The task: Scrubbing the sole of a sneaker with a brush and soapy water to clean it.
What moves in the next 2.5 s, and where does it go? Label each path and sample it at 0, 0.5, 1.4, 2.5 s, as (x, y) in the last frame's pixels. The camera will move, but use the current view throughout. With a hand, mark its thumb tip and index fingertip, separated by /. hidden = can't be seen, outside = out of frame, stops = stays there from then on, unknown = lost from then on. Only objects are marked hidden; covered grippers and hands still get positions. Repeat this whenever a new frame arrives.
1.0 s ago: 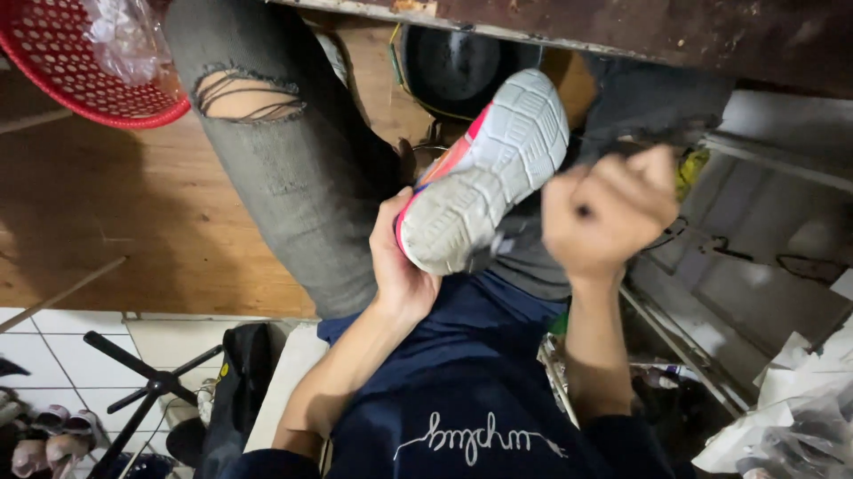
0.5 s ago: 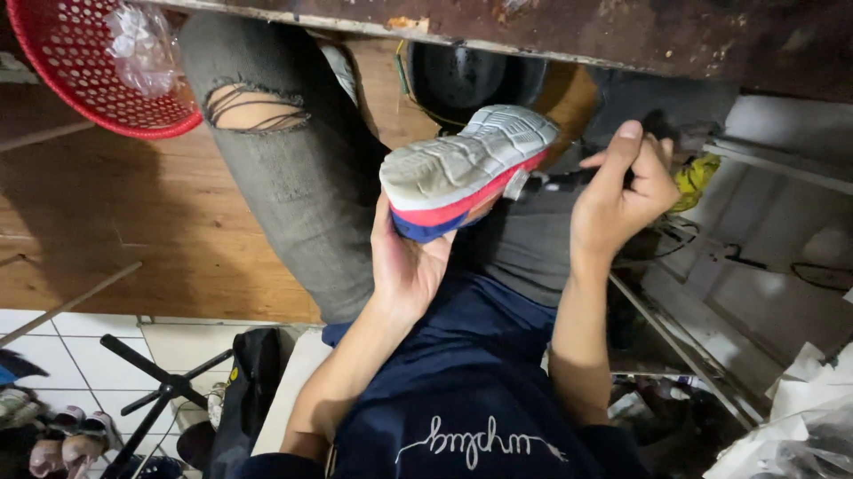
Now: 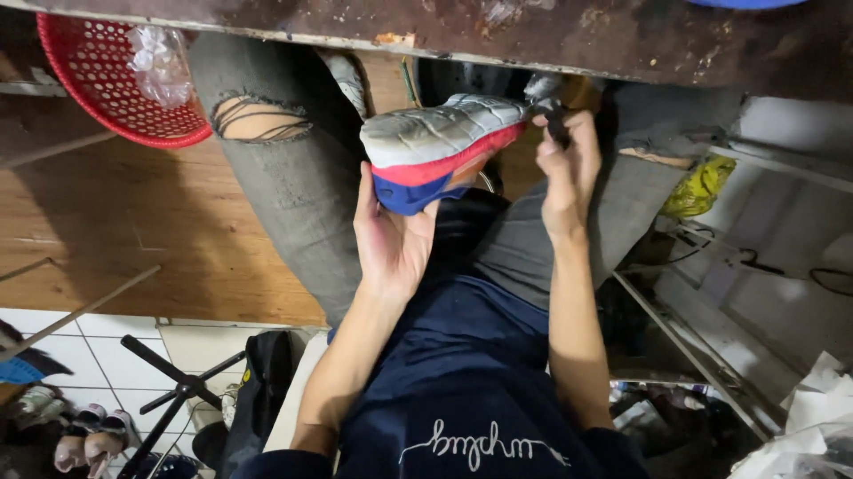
pink and blue sneaker with white sole: (443, 149) (450, 125) (518, 231) (518, 319)
black-handled scrub brush: (552, 114) (532, 128) (545, 311) (545, 296)
left hand: (366, 157)/(392, 140) (389, 156)/(408, 136) (437, 236)/(461, 236) (473, 259)/(477, 271)
right hand: (544, 138)/(544, 128) (535, 148)/(527, 137) (617, 233)/(612, 277) (608, 258)/(601, 299)

